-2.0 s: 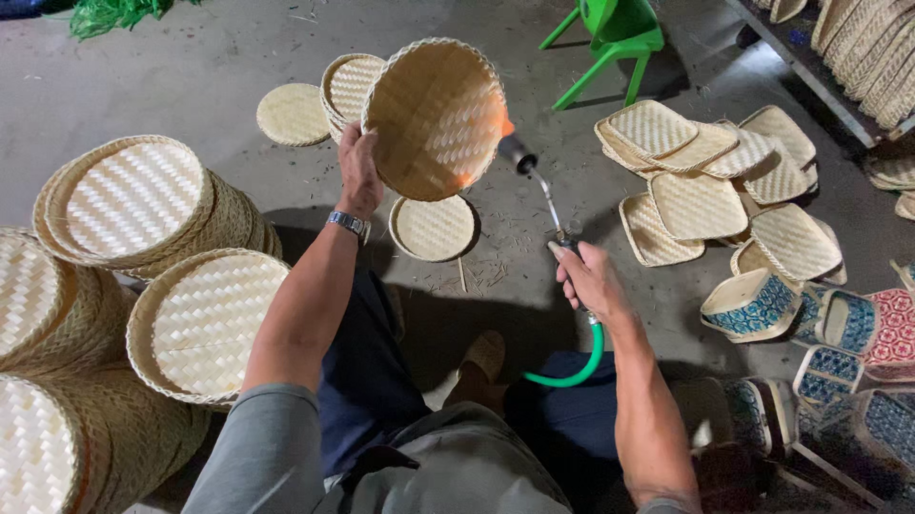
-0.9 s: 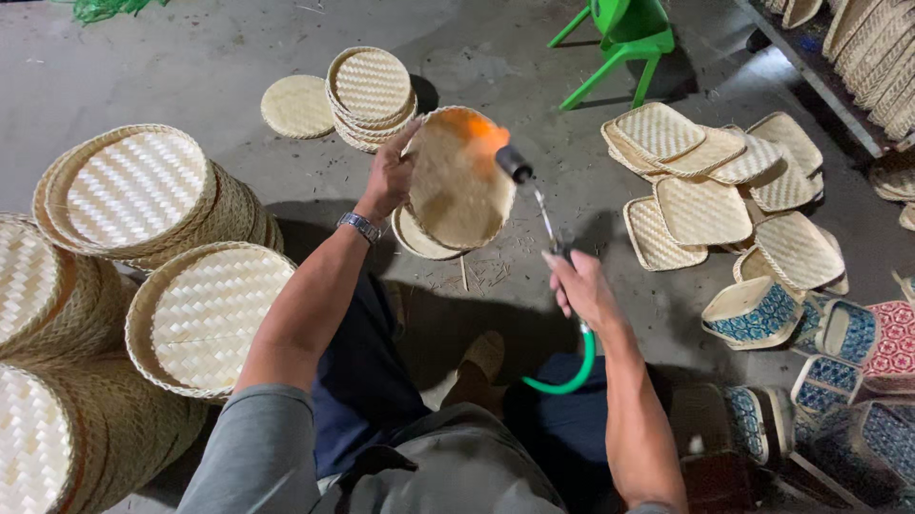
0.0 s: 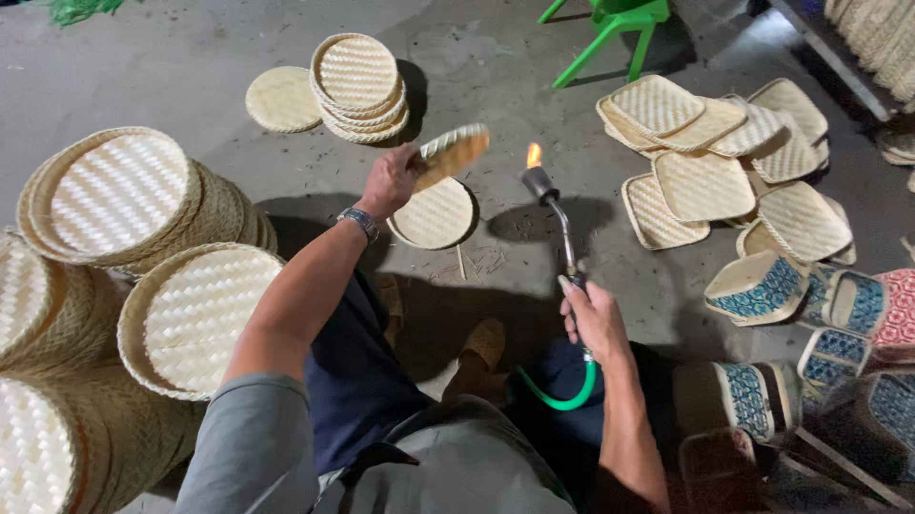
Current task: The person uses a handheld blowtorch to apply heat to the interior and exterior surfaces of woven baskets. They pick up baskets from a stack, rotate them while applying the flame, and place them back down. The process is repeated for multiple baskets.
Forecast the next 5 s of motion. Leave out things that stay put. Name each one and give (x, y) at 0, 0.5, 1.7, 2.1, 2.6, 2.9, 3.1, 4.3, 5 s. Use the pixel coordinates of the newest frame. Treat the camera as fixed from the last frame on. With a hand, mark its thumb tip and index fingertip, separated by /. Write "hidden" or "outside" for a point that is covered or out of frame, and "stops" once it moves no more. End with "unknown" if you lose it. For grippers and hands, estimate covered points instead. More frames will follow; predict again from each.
blowtorch with green hose: (568, 246) (507, 223) (542, 182) (542, 205) (511, 256) (559, 195) (549, 164) (539, 192) (560, 182)
round woven bamboo basket: (446, 154) (452, 158) (424, 114) (420, 98) (413, 83) (422, 99) (435, 108) (386, 86) (45, 220)
left hand: (425, 162)/(423, 155) (397, 138)/(408, 140) (343, 118)/(355, 114) (334, 118)/(346, 110) (324, 115)/(337, 102) (329, 113)/(345, 105) (351, 117)/(360, 109) (319, 110)/(323, 96) (79, 272)/(93, 255)
right hand: (563, 282)/(565, 302) (516, 267)/(525, 290) (545, 220)/(551, 242) (548, 244)/(554, 266) (529, 299)/(534, 318) (569, 238)/(565, 249) (557, 207)/(561, 229) (554, 246)/(560, 268) (555, 237)/(565, 258)

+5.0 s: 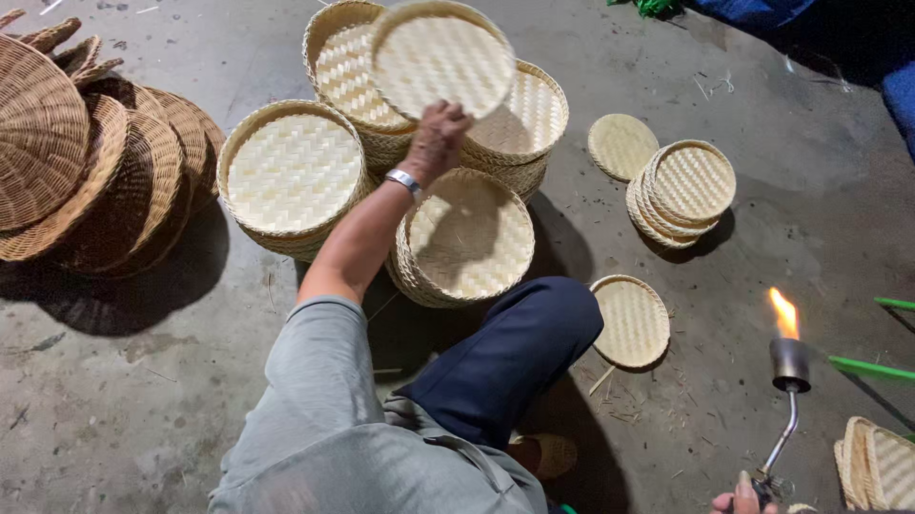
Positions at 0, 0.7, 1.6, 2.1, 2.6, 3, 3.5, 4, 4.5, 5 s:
blowtorch with green hose: (786, 433) (767, 421) (811, 451) (799, 430) (726, 399) (705, 424) (683, 434) (732, 452) (754, 444) (770, 441)
round woven bamboo basket: (442, 61) (370, 78) stops
round woven bamboo basket: (628, 321) (628, 321) (617, 309) (621, 304) (727, 239) (766, 241) (744, 262) (728, 273) (714, 286) (711, 289)
left hand: (455, 119)/(471, 119) (474, 133)/(483, 97) (594, 294)/(576, 284) (592, 287)/(583, 281) (664, 223)/(661, 214) (687, 214)/(685, 200) (678, 226)/(679, 213) (667, 228)/(675, 220) (667, 233)/(677, 226) (666, 236)/(683, 227)
right hand: (723, 458)/(710, 481) (730, 464)/(719, 473) (766, 470)/(742, 479) (758, 449)/(735, 458) (697, 434)/(684, 443) (669, 452)/(656, 467) (656, 463)/(648, 472) (698, 473)/(681, 488) (717, 466)/(701, 482) (731, 463)/(712, 477)

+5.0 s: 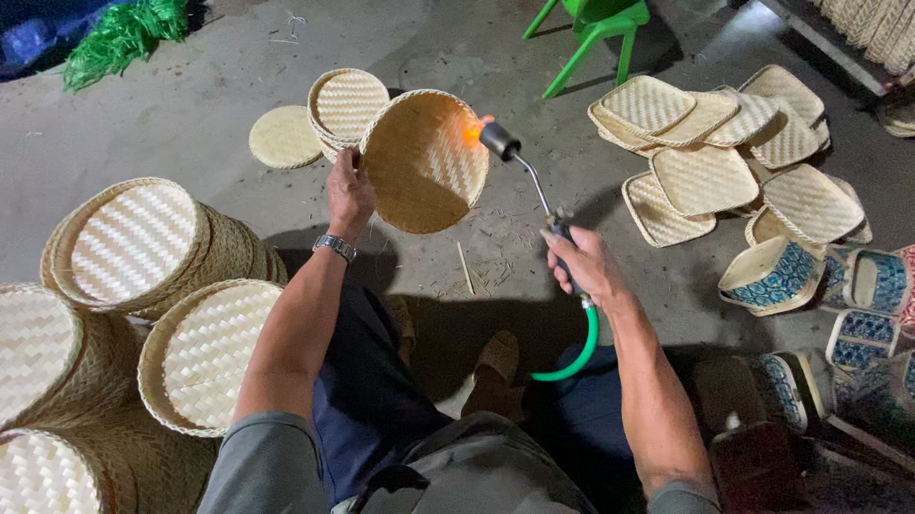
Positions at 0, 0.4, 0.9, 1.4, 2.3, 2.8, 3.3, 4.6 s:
blowtorch with green hose: (543, 200) (546, 201) (541, 200) (498, 212) (600, 148) (568, 177) (499, 214) (487, 252)
round woven bamboo basket: (423, 161) (422, 161) (423, 154) (429, 141) (493, 160) (480, 249) (448, 169) (373, 107)
left hand: (361, 168)/(359, 152) (361, 170)/(358, 151) (358, 168)/(356, 153) (364, 167)/(360, 156) (424, 200)/(423, 197) (428, 194)/(440, 181) (385, 163)/(391, 162) (311, 138)/(310, 128)
right hand: (547, 238)/(553, 257) (547, 233)/(553, 251) (539, 236)/(544, 252) (505, 250)/(518, 271) (552, 201)/(567, 209) (551, 235)/(564, 236) (508, 262)/(512, 284) (503, 293)/(512, 310)

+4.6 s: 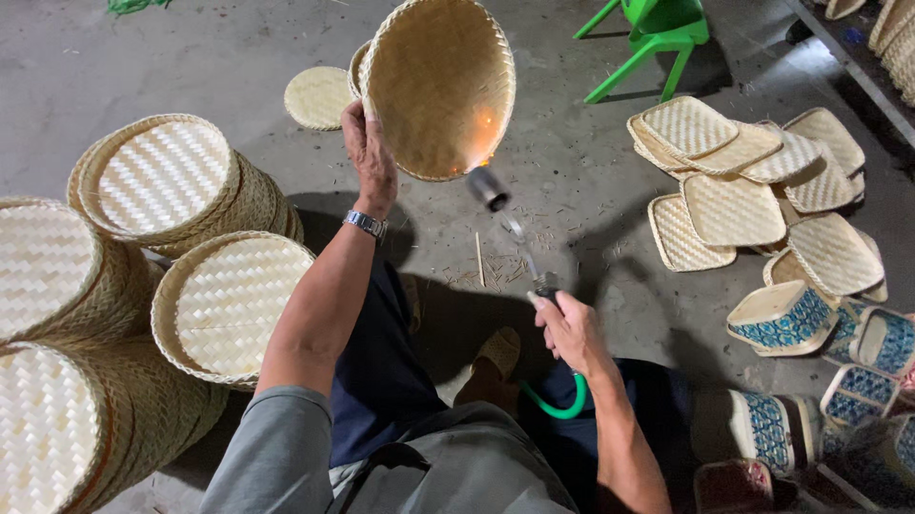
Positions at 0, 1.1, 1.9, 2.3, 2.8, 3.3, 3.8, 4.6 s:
blowtorch with green hose: (526, 254) (575, 224) (580, 213) (545, 194) (624, 213) (613, 202) (536, 209) (547, 198)
round woven bamboo basket: (437, 89) (447, 123) (457, 142) (468, 160) (469, 259) (439, 172) (460, 163) (459, 136)
left hand: (371, 110)/(371, 99) (381, 116)/(380, 110) (401, 122)/(399, 121) (416, 138)/(413, 115) (460, 233)/(453, 232) (443, 159)/(440, 157) (418, 138)/(426, 145) (397, 127)/(404, 126)
right hand: (536, 298)/(541, 317) (578, 266)/(577, 284) (582, 249)/(582, 271) (554, 237)/(556, 261) (615, 261)/(614, 272) (607, 246)/(607, 263) (544, 256)/(547, 274) (551, 240)/(553, 262)

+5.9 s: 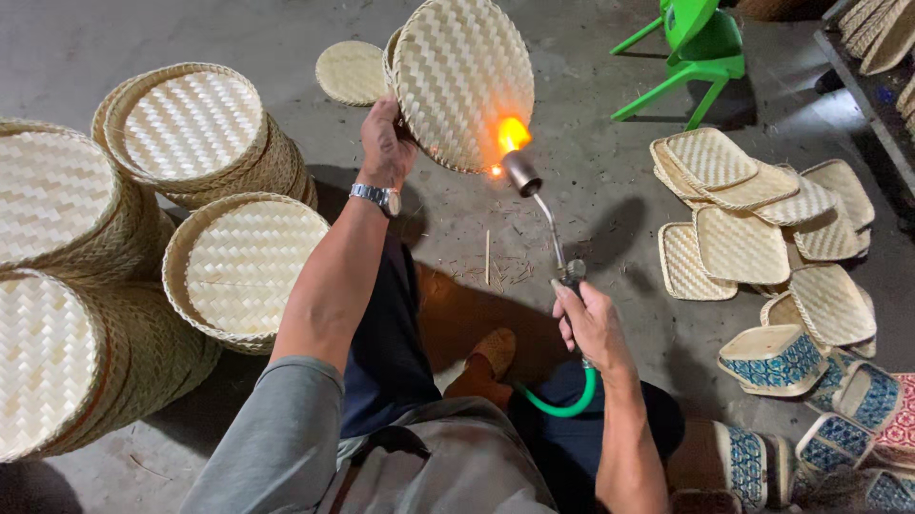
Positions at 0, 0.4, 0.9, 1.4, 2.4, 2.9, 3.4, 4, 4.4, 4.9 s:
blowtorch with green hose: (556, 243) (563, 247) (611, 229) (602, 237) (595, 244) (559, 206) (608, 212) (621, 204) (595, 194) (603, 198)
round woven bamboo basket: (462, 86) (471, 85) (478, 99) (481, 115) (482, 114) (500, 131) (493, 118) (238, 74) outside outside
left hand: (394, 97)/(402, 87) (390, 94)/(399, 84) (397, 95)/(405, 91) (403, 96)/(412, 95) (411, 102)/(414, 100) (435, 116)/(446, 111) (423, 102)/(435, 99) (279, 152)/(268, 137) (54, 348)/(49, 343) (97, 378)/(53, 359)
right hand: (558, 288)/(558, 312) (572, 288)/(574, 314) (612, 275)/(606, 287) (613, 278)/(609, 295) (600, 288)/(594, 297) (571, 255)/(573, 282) (609, 253)/(607, 278) (613, 244)/(608, 260) (589, 230)/(581, 265) (597, 240)/(598, 263)

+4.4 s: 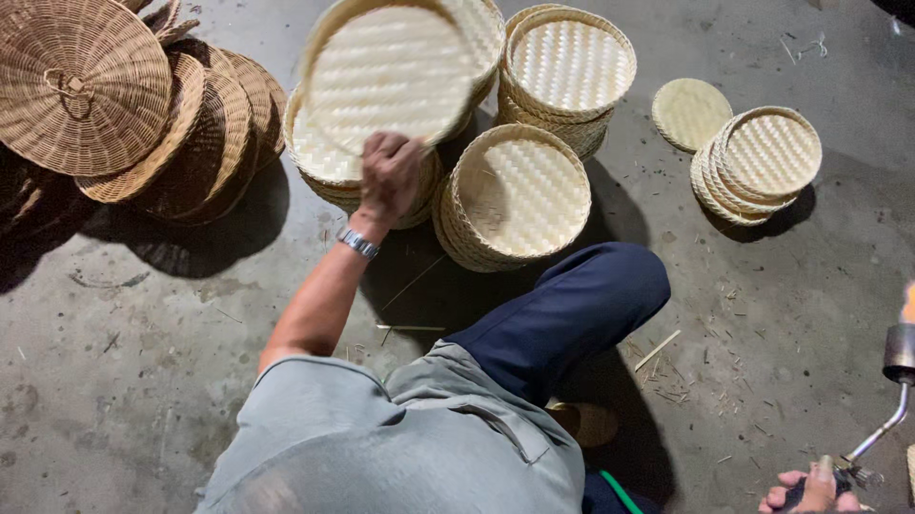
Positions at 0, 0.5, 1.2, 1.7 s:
blowtorch with green hose: (879, 431) (885, 443) outside outside
round woven bamboo basket: (389, 77) (353, 120) (346, 146) (346, 146)
left hand: (419, 148)/(421, 144) (396, 182)/(396, 151) (630, 220)/(652, 189) (704, 232)/(721, 208)
right hand: (830, 451)/(779, 466) (830, 468)/(802, 484) (871, 500)/(845, 513) (904, 513)/outside

